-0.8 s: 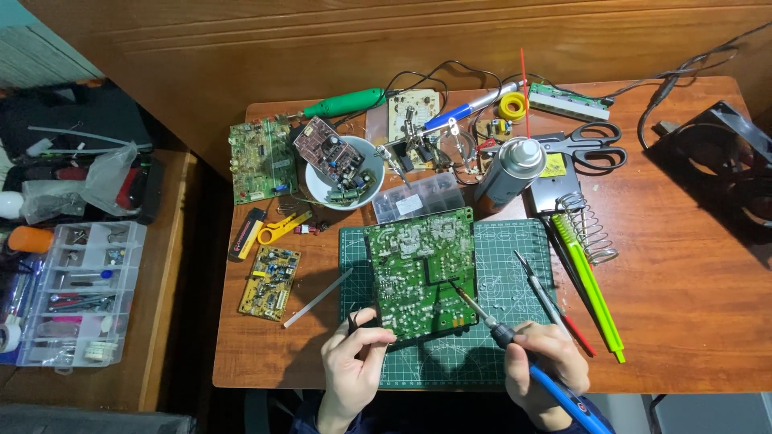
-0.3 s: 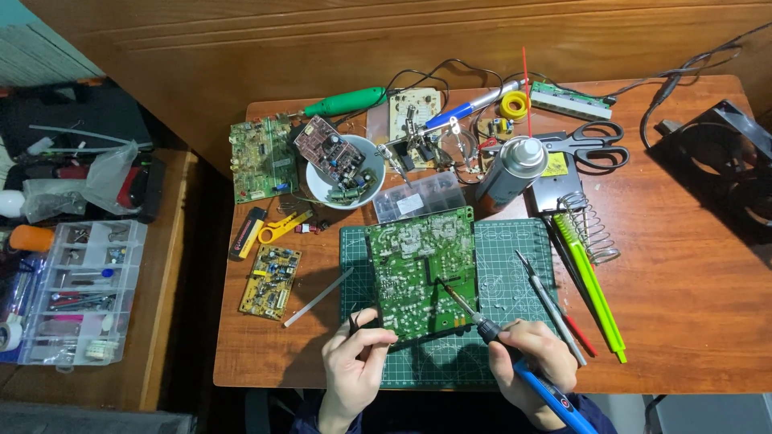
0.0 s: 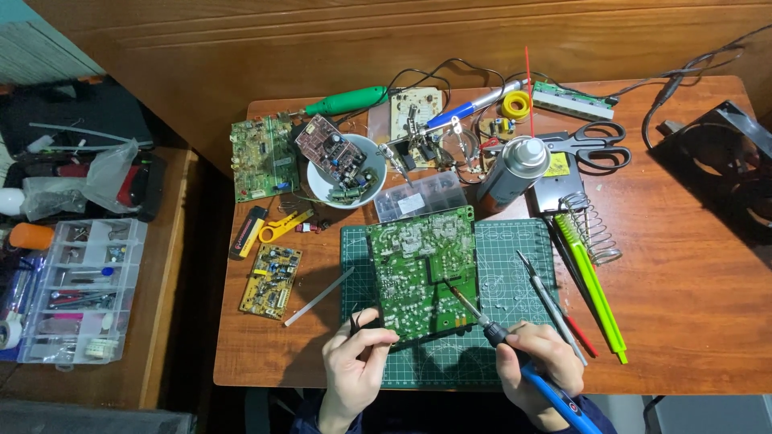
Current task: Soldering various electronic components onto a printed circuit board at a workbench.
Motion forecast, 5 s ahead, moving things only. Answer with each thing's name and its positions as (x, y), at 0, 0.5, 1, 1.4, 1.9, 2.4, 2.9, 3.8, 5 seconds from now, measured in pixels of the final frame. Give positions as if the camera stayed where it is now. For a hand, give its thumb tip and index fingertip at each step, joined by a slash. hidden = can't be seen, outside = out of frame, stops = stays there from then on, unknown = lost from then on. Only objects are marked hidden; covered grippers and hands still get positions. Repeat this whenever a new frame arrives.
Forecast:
blue-handled soldering iron: (521, 359) (524, 359) (528, 361) (530, 361) (531, 362) (531, 360) (525, 359) (528, 359) (578, 349)
black curved tweezers: (355, 325) (355, 328) (358, 329) (357, 329) (356, 329) (357, 329) (357, 329) (357, 328) (348, 293)
left hand: (386, 336)/(392, 338) (388, 337)/(394, 341) (389, 338)/(397, 342) (390, 338)/(397, 341) (391, 338)/(398, 341) (390, 339)/(396, 342) (390, 339)/(396, 342) (390, 338)/(396, 341) (385, 309)/(387, 313)
right hand: (501, 345)/(511, 339) (505, 342)/(515, 335) (512, 346)/(518, 336) (514, 343)/(519, 338) (517, 342)/(521, 337) (514, 343)/(521, 335) (506, 341)/(515, 336) (511, 342)/(518, 338) (573, 342)/(564, 325)

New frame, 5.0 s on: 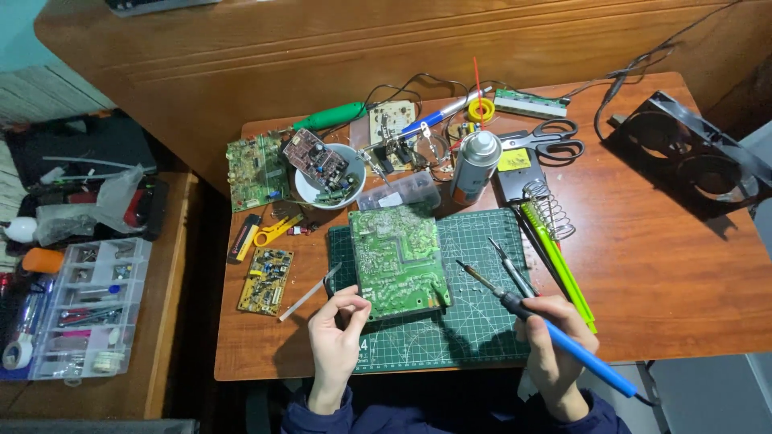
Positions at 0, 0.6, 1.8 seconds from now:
blue-handled soldering iron: (540, 323) (569, 340) (574, 268)
right hand: (534, 316)/(527, 303) (575, 341)/(573, 325) (558, 288)/(579, 251)

